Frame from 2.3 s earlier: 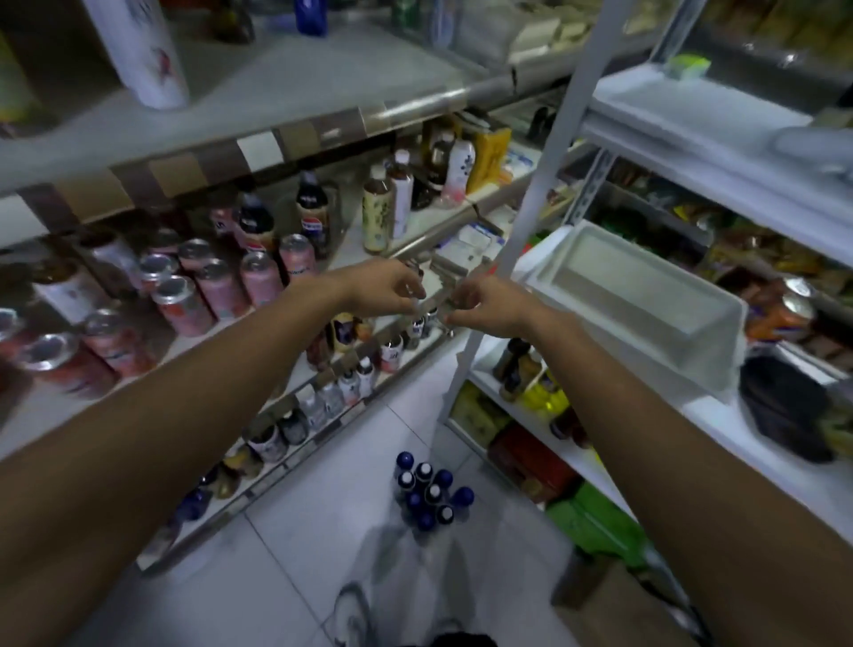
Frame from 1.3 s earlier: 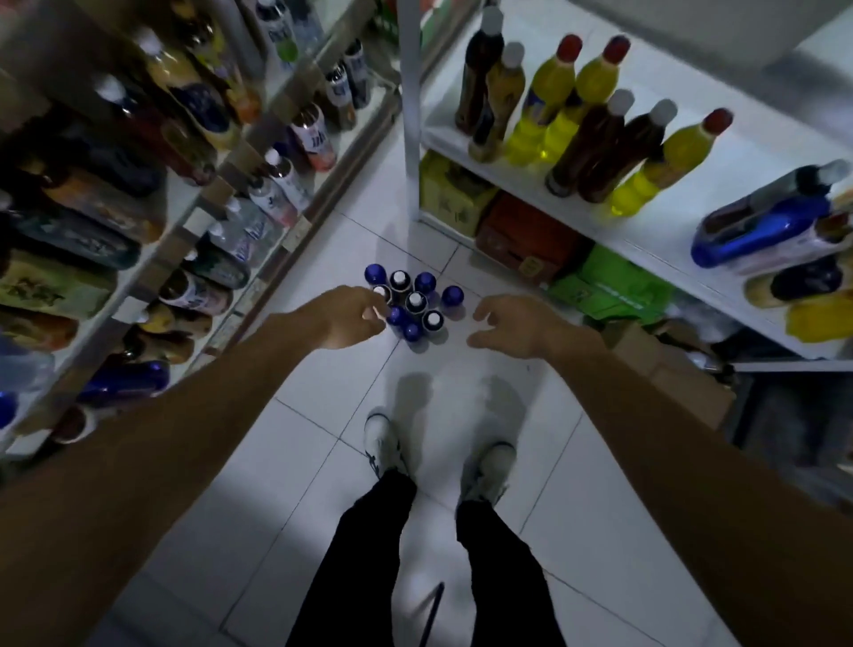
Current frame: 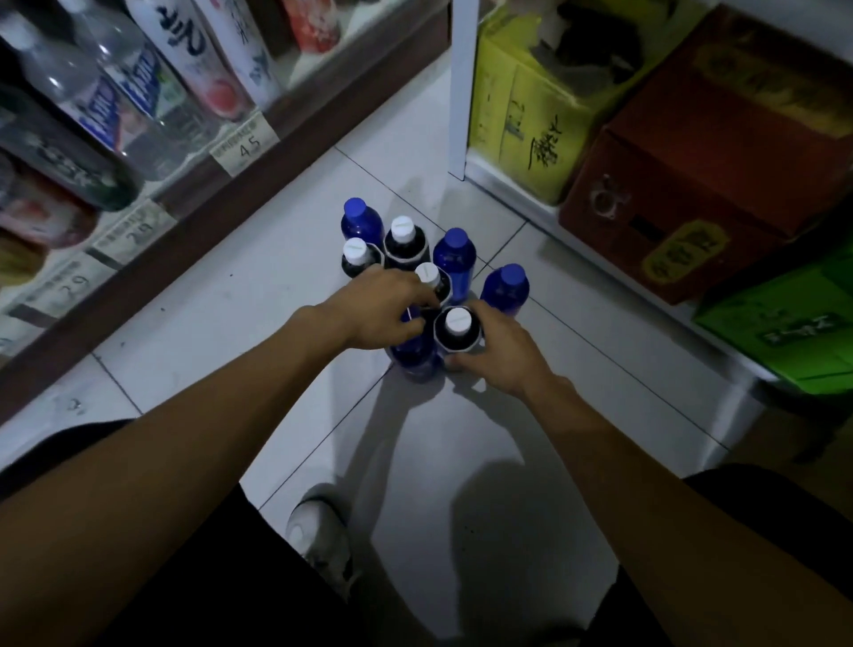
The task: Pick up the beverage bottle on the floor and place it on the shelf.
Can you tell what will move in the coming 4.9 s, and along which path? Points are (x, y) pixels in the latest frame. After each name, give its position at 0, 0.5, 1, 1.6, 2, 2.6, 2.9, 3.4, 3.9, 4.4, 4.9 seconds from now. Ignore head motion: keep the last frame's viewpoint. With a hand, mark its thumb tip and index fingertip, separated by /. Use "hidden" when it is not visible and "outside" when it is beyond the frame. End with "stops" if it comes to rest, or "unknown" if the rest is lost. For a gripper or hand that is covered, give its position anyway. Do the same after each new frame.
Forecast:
oolong tea bottle with teal cartoon label: (457, 340) (494, 336) (550, 290) hidden hidden hidden hidden hidden hidden hidden hidden
left hand: (423, 320)/(433, 309) (493, 354)/(495, 294) (527, 359)/(519, 288) unknown
right hand: (447, 362)/(453, 315) (485, 343)/(500, 307) (573, 265)/(582, 240) unknown

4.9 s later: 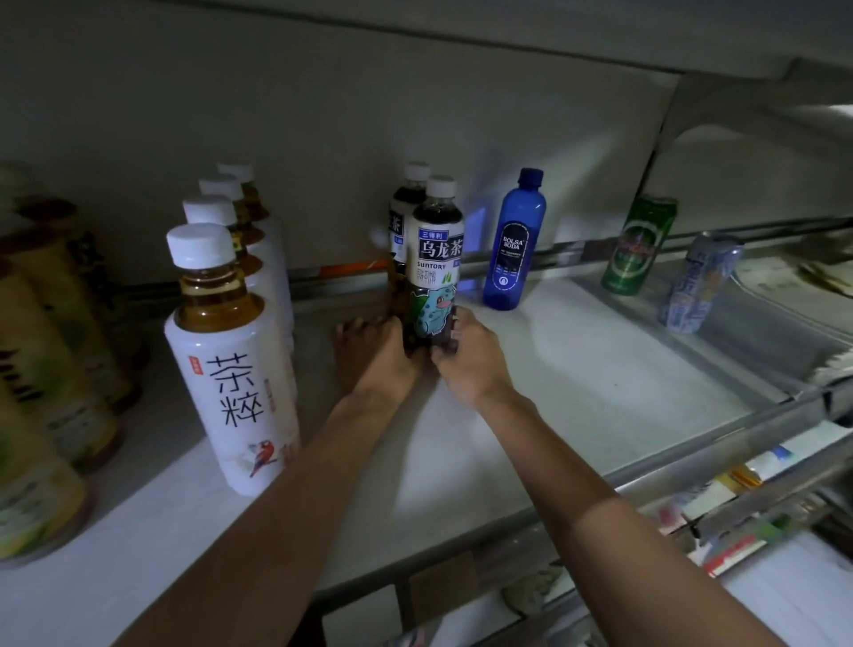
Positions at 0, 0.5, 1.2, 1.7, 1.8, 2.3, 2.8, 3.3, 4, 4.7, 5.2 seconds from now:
left hand: (421, 343)/(398, 340) (518, 420)/(525, 391) outside outside outside outside outside outside outside outside unknown
right hand: (430, 349)/(443, 317) (543, 437)/(552, 388) outside outside outside outside outside outside outside outside unknown

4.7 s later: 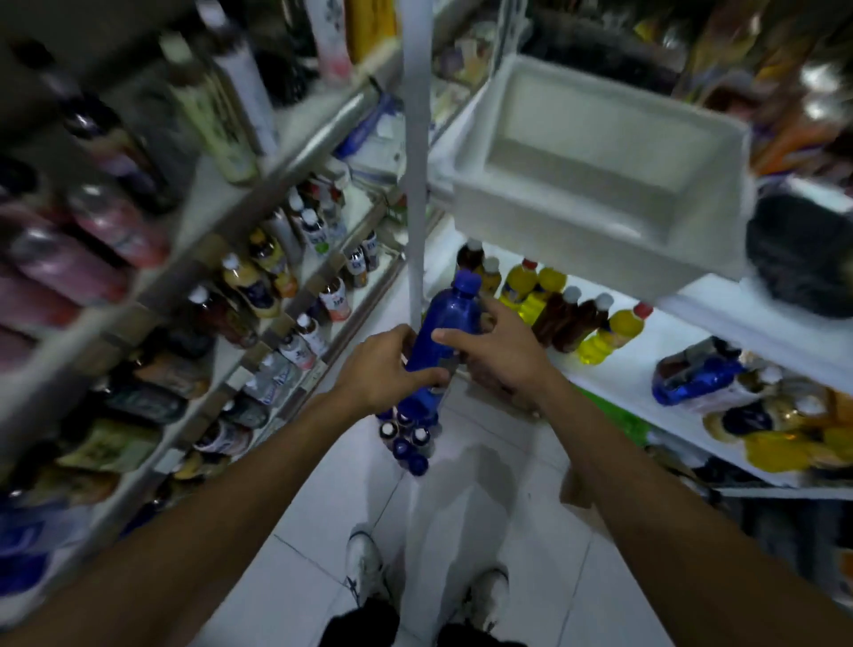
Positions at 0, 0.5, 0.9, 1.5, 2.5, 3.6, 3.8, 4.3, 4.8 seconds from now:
blue soda bottle: (437, 347) (270, 43) outside outside outside outside stops
left hand: (444, 364)/(418, 348) (232, 42)/(259, 45) outside outside outside outside outside outside (265, 214)/(262, 194)
right hand: (432, 324)/(451, 302) (269, 83)/(267, 46) outside outside outside outside outside outside (284, 192)/(288, 168)

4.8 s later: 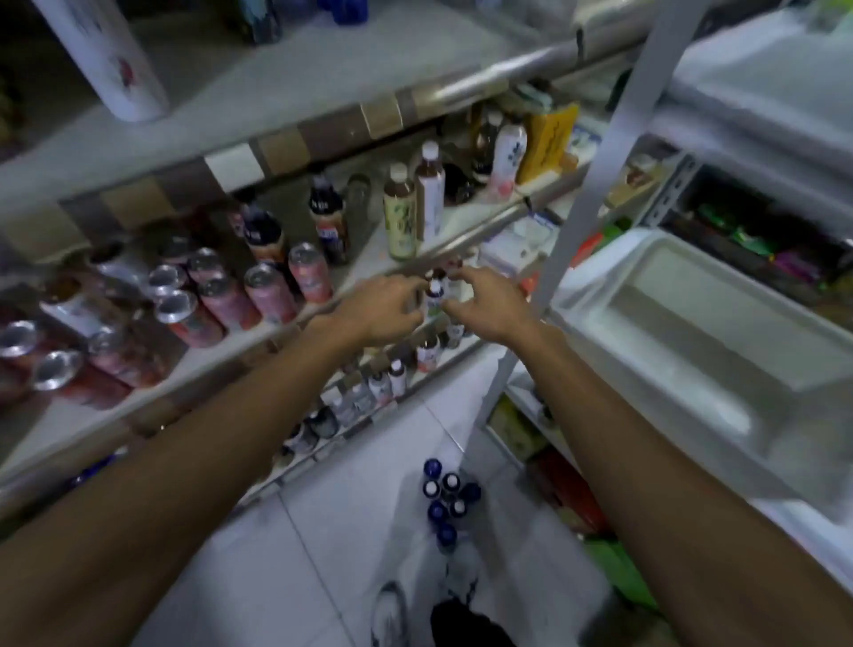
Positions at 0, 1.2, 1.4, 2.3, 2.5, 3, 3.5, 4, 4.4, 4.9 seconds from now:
blue soda bottle: (446, 538) (446, 538) (446, 538) (446, 539) (448, 545) (438, 528) (417, 489) (420, 466) (469, 388) (429, 230)
left hand: (424, 319)/(425, 299) (441, 568)/(446, 554) (442, 571)/(447, 558) (423, 548)/(427, 533) (423, 553)/(425, 539) (432, 542)/(433, 528) (414, 511)/(411, 498) (417, 494)/(417, 472) (467, 432)/(457, 395) (374, 290)/(428, 291)
right hand: (443, 307)/(450, 285) (489, 593)/(495, 579) (483, 582)/(488, 569) (440, 548)/(449, 531) (443, 551)/(451, 532) (440, 522)/(442, 513) (419, 487)/(419, 481) (417, 483)/(417, 461) (452, 418)/(474, 370) (423, 255)/(431, 233)

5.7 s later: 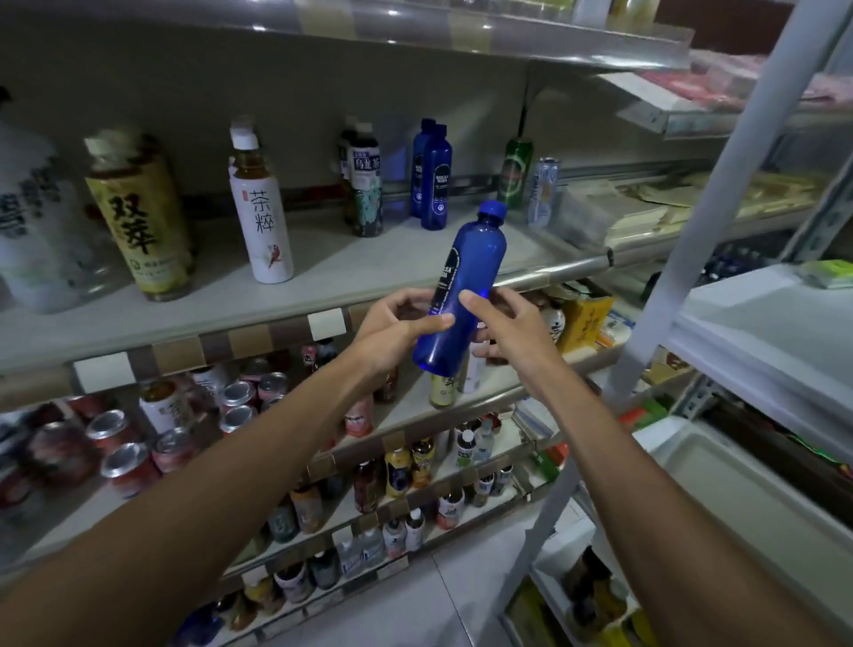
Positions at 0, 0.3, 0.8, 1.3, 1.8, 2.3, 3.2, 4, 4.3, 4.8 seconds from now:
blue soda bottle: (461, 289) (480, 265) (460, 217) (453, 191) (452, 184) (450, 182) (449, 190) stops
left hand: (452, 322)/(443, 299) (474, 299)/(452, 270) (448, 249)/(448, 236) (451, 236)/(437, 211) (446, 226)/(439, 219) (443, 216)/(434, 217) (481, 262)/(488, 250) (453, 549)/(460, 528) outside outside
right hand: (463, 294)/(471, 291) (451, 277)/(460, 278) (451, 230)/(465, 222) (439, 216)/(456, 203) (441, 218)/(456, 205) (441, 218)/(456, 203) (494, 270)/(499, 256) (483, 563)/(496, 538) outside outside

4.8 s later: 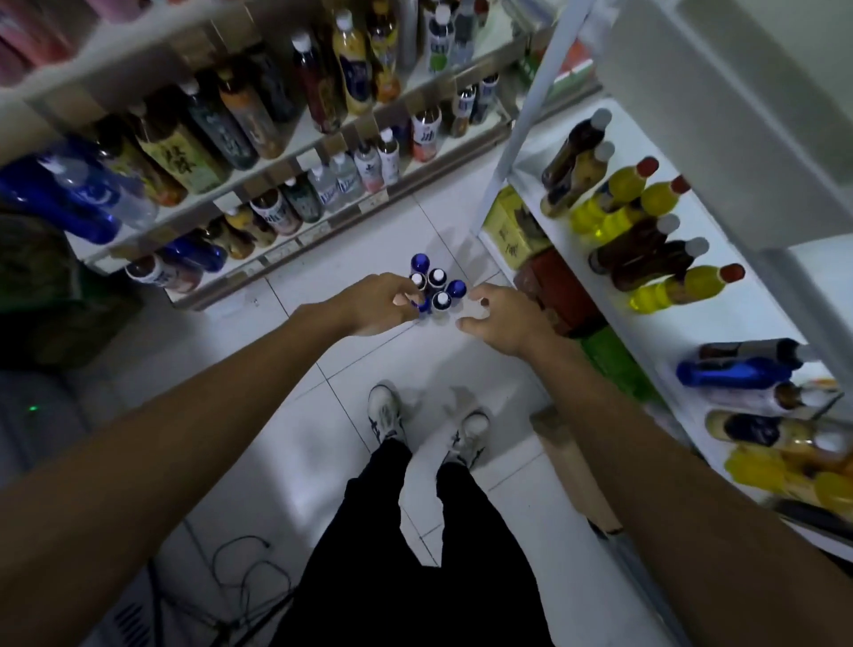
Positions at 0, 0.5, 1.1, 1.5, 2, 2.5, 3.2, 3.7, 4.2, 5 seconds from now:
oolong tea bottle with yellow cartoon label: (441, 304) (441, 304) (441, 304) (439, 308) (453, 314) (469, 284) outside hidden hidden hidden
left hand: (415, 309)/(424, 304) (415, 331)/(419, 329) (425, 301)/(433, 293) (420, 303)/(428, 292) (433, 310)/(437, 297) (458, 310)/(449, 281) outside unknown
right hand: (460, 319)/(469, 302) (466, 340)/(473, 324) (439, 312)/(448, 297) (435, 310)/(445, 298) (454, 304)/(465, 298) (487, 246)/(496, 244) outside unknown

